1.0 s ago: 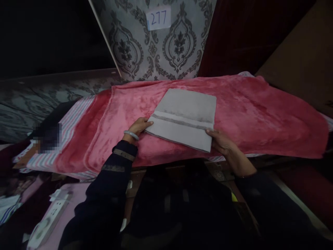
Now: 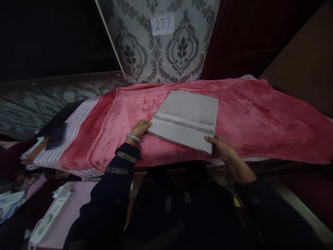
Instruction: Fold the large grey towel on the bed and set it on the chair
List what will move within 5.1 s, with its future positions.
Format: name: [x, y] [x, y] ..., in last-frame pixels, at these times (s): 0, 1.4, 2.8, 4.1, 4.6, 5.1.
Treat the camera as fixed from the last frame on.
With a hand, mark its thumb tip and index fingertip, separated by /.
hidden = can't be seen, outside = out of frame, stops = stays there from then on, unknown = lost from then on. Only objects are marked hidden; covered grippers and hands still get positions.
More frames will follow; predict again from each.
folded grey towel with white stripes: [186, 118] [186, 119] [183, 121] [184, 126] [183, 124] [182, 122]
left hand: [154, 124]/[149, 127] [151, 123]/[150, 121] [179, 148]/[183, 135] [169, 135]/[169, 127] [160, 138]/[159, 139] [181, 132]/[178, 131]
right hand: [203, 138]/[203, 134] [213, 136]/[213, 133] [177, 123]/[170, 117] [187, 98]/[188, 96] unknown

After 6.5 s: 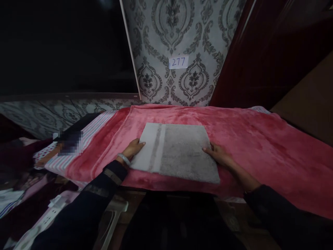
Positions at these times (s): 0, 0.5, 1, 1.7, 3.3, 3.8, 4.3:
left hand: [146, 143]/[143, 144] [161, 131]/[161, 125] [162, 131]/[162, 126] [162, 151]/[162, 141] [163, 152]/[163, 142] [163, 153]/[162, 143] [164, 167]/[156, 153]
right hand: [203, 148]/[201, 142] [165, 134]/[164, 127] [190, 134]/[195, 128] [166, 159]/[169, 146] [204, 148]/[207, 141] [200, 144]/[199, 146] [200, 145]/[200, 148]

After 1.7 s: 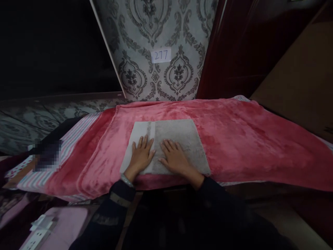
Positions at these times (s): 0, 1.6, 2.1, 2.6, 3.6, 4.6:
folded grey towel with white stripes: [165, 145] [165, 145] [169, 150] [167, 149] [160, 147] [188, 120]
left hand: [153, 150]/[153, 140] [154, 151]/[153, 141] [155, 152]/[153, 142] [157, 167]/[148, 153] [128, 141]/[127, 138] unknown
right hand: [158, 158]/[160, 144] [194, 141]/[196, 135] [191, 139]/[190, 141] [190, 139]/[191, 142] [190, 137]/[187, 139] [223, 142]/[220, 136]

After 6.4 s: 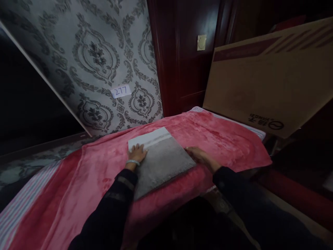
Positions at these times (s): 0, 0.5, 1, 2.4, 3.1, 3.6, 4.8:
left hand: [148, 150]/[145, 145] [131, 152]/[131, 158] [131, 154]/[131, 157] [128, 153]/[128, 155] [147, 158]/[144, 149] [157, 180]/[156, 164] [154, 192]/[153, 181]
right hand: [184, 150]/[184, 153] [171, 136]/[171, 139] [170, 138]/[171, 140] unknown

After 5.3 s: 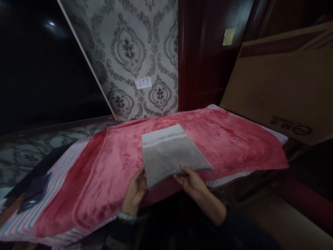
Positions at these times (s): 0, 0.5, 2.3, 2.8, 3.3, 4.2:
folded grey towel with white stripes: [170, 153] [171, 158] [267, 155] hidden outside outside
left hand: [144, 168]/[145, 166] [151, 171]/[152, 166] [233, 122]/[237, 123] outside outside outside
right hand: [179, 166]/[182, 162] [206, 177]/[205, 177] outside unknown

